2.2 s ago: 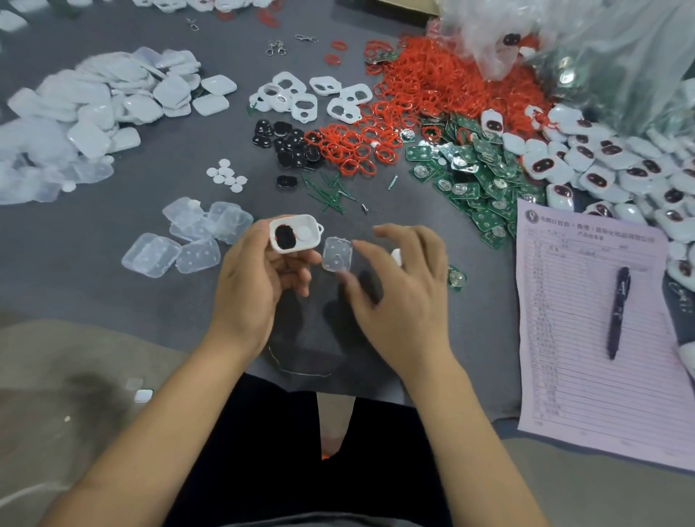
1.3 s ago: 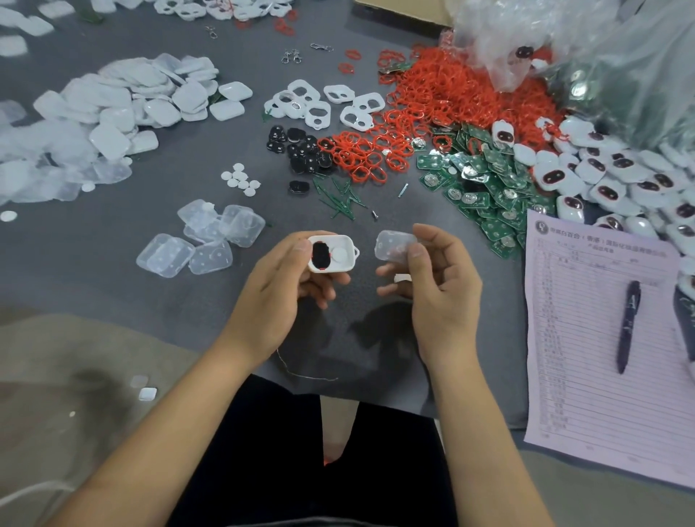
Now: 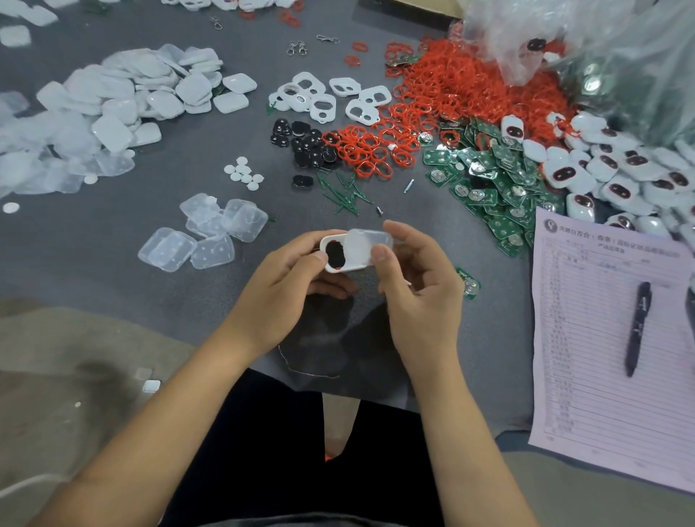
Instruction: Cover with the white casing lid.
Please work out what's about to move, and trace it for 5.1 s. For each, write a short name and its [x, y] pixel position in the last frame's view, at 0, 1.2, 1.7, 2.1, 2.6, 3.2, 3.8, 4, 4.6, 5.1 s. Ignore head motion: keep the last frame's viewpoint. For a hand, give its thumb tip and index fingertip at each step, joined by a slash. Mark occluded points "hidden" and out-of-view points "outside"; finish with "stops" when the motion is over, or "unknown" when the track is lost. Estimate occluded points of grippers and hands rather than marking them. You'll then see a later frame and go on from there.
white casing with black and red face: [345, 252] [347, 254] [347, 254] [349, 255] [352, 257] [358, 260] [358, 265] [356, 268] [365, 268] [405, 267]
translucent plastic insert: [370, 243] [364, 245] [378, 244] [361, 256] [355, 261] [359, 259] [359, 265] [357, 268] [367, 268] [406, 267]
left hand: [322, 253]/[352, 238] [324, 255]/[357, 241] [324, 256]/[355, 241] [326, 259]/[353, 244] [331, 260]/[357, 245] [334, 263]/[364, 246] [338, 265]/[367, 252] [345, 262]/[365, 256] [362, 261]/[375, 261] [394, 272]/[419, 258]
right hand: [381, 245]/[387, 228] [375, 247]/[378, 252] [375, 251]/[396, 224] [368, 255]/[362, 254] [358, 256]/[358, 256] [358, 258]/[378, 241] [376, 255]/[374, 248] [374, 258]/[372, 252] [491, 271]/[485, 266] [457, 275]/[470, 266]

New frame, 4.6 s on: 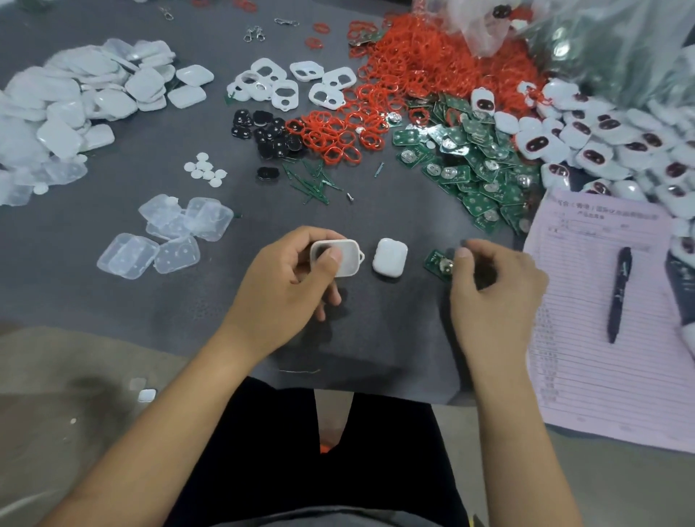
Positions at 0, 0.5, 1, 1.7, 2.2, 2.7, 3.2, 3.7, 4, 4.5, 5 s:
white casing with black and red face: [336, 258] [376, 253] [380, 256] [379, 256] [382, 258] stops
translucent plastic insert: [337, 258] [376, 253] [374, 256] [370, 257] hidden hidden hidden hidden hidden hidden hidden
green circuit board: [441, 264] [438, 255] [399, 253] [392, 255] [389, 258] [385, 260] stops
left hand: [331, 251]/[345, 250] [365, 259]/[391, 242] [363, 259]/[397, 243] [364, 258]/[400, 240] [367, 259]/[402, 241] [363, 262]/[401, 245] [362, 263]/[400, 244] [361, 263]/[394, 245] [359, 266]/[393, 246] [367, 260]/[390, 245] [370, 265]/[393, 248]
right hand: [465, 249]/[460, 245] [429, 257]/[441, 246] [399, 251]/[413, 238] [400, 250]/[408, 237] [393, 255]/[401, 240] [387, 257]/[396, 246] [386, 257]/[396, 252] [387, 261]/[392, 254] [385, 263]/[391, 256] [393, 256]/[394, 255] [407, 251]/[396, 244]

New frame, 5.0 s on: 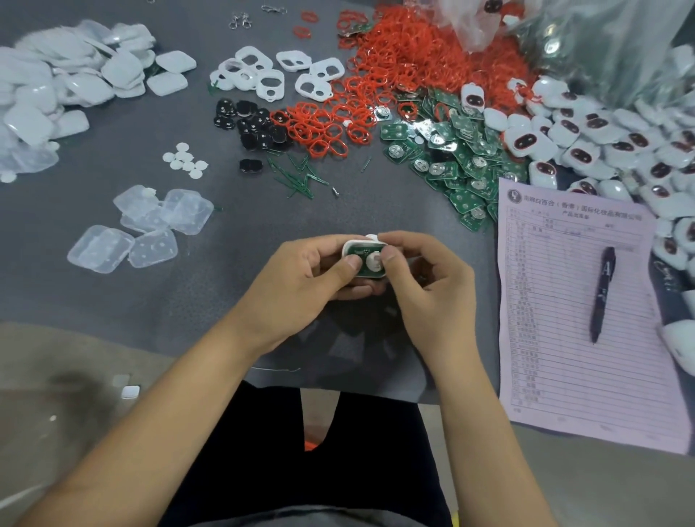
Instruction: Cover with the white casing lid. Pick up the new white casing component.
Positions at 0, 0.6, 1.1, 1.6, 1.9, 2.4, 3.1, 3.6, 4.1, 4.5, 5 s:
white casing with black and red face: [365, 260] [367, 256] [333, 235] [285, 237] [310, 237] [341, 237] [373, 243] [369, 238] stops
green circuit board: [367, 261] [368, 259] [334, 235] [285, 237] [310, 237] [340, 236] [374, 243] [370, 239] hidden hidden hidden
white casing lid: [371, 237] [371, 237] [371, 237] [371, 237] [363, 247] [414, 233] [432, 234] [415, 231] [376, 231] stops
left hand: [354, 262]/[377, 245] [353, 255]/[377, 244] [330, 238]/[344, 224] [288, 233]/[302, 227] [307, 230]/[323, 220] [356, 225]/[370, 219] [362, 230]/[387, 225] [341, 218]/[381, 224] [349, 230]/[385, 235] [346, 230]/[382, 232] [363, 233]/[384, 236]
right hand: [391, 248]/[380, 241] [382, 251]/[380, 242] [411, 238]/[406, 228] [349, 258]/[390, 235] [365, 258]/[385, 245] [412, 245]/[424, 226] [415, 248]/[430, 225] [400, 249]/[420, 216] [372, 256]/[388, 222] [370, 258]/[385, 221] [368, 262]/[381, 223]

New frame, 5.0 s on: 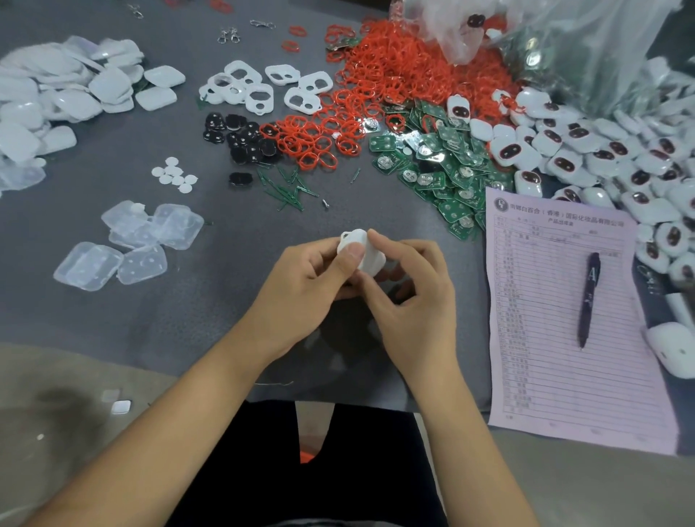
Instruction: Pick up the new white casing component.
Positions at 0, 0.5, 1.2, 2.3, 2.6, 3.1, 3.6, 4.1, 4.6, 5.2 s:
white casing with black and red face: [358, 251] [359, 244] [371, 260] [370, 248] [366, 250] [368, 243] [395, 255] [392, 257] [374, 269] [379, 259]
left hand: [353, 245]/[374, 246] [346, 233]/[365, 235] [369, 258]/[373, 245] [375, 263]/[369, 235] [367, 263]/[371, 228] [366, 258]/[378, 220] [376, 264]/[385, 247] [370, 254]/[378, 248] [368, 262]/[374, 254] [373, 253]/[379, 243]
right hand: [358, 273]/[370, 235] [366, 264]/[370, 237] [391, 253]/[378, 244] [391, 258]/[382, 247] [386, 257]/[376, 237] [387, 250]/[375, 235] [406, 250]/[387, 235] [412, 245]/[394, 247] [384, 263]/[382, 262] [391, 259]/[384, 249]

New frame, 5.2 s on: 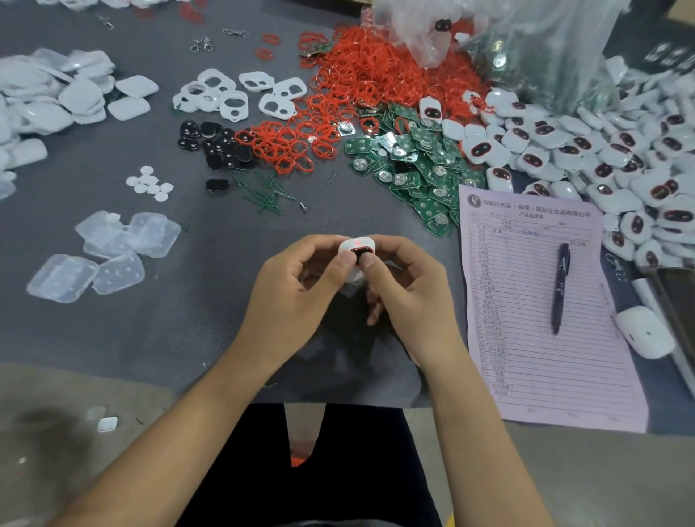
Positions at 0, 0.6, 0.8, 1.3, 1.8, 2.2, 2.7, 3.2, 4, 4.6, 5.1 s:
white casing with black and red face: [356, 259] [356, 259] [354, 257] [357, 267] [353, 267] [365, 258] [407, 253] [598, 310] hidden hidden hidden
left hand: [349, 252]/[355, 243] [340, 249]/[350, 238] [333, 247]/[341, 239] [348, 261]/[354, 248] [342, 262]/[348, 252] [349, 259]/[356, 241] [382, 245]/[394, 240] [575, 310]/[578, 318] [547, 257]/[567, 278] [226, 255]/[235, 247] [107, 267]/[83, 244]
right hand: [368, 258]/[361, 248] [367, 258]/[360, 247] [360, 267]/[359, 244] [366, 260]/[357, 257] [360, 268]/[354, 254] [369, 271]/[366, 248] [406, 261]/[406, 245] [606, 317]/[598, 313] [647, 281]/[632, 276] [257, 234]/[251, 244] [159, 234]/[166, 215]

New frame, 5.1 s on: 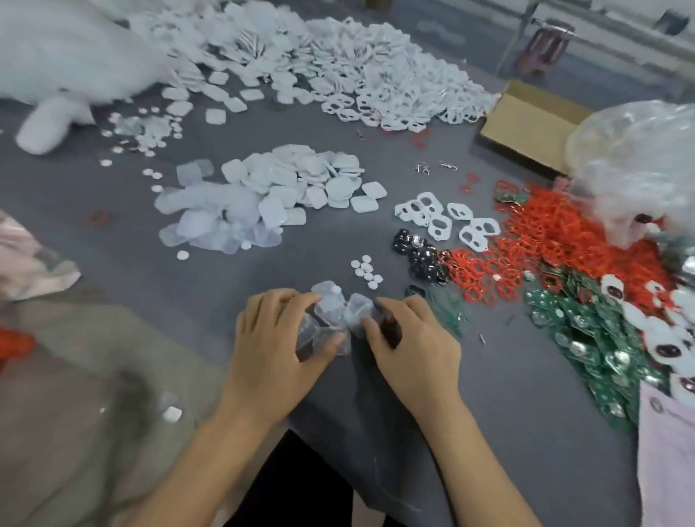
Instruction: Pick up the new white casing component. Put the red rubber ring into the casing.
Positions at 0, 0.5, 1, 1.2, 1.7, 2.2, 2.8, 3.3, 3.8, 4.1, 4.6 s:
translucent plastic insert: [361, 313] [365, 273] [337, 247] [335, 249] [348, 238] [334, 249] [329, 253] [448, 224] hidden hidden hidden
white casing lid: [273, 211] [273, 211] [273, 211] [277, 210] [287, 248] [277, 252] [292, 238] [441, 218] [425, 197] [426, 193] [419, 202]
left hand: [336, 337]/[317, 306] [308, 279]/[304, 262] [279, 238]/[269, 217] [288, 222]/[271, 196] [313, 237]/[301, 224] [286, 257]/[275, 236] [281, 230]/[286, 233] [442, 208]/[449, 222] [420, 192]/[422, 202] [421, 188]/[429, 188] [414, 193]/[423, 196]
right hand: [368, 319]/[377, 304] [375, 269]/[372, 267] [346, 240]/[338, 239] [344, 241]/[336, 242] [354, 235]/[349, 234] [341, 243]/[335, 240] [336, 240]/[328, 246] [446, 223]/[455, 214] [440, 224]/[437, 223] [429, 234]/[435, 228] [430, 229]/[435, 224]

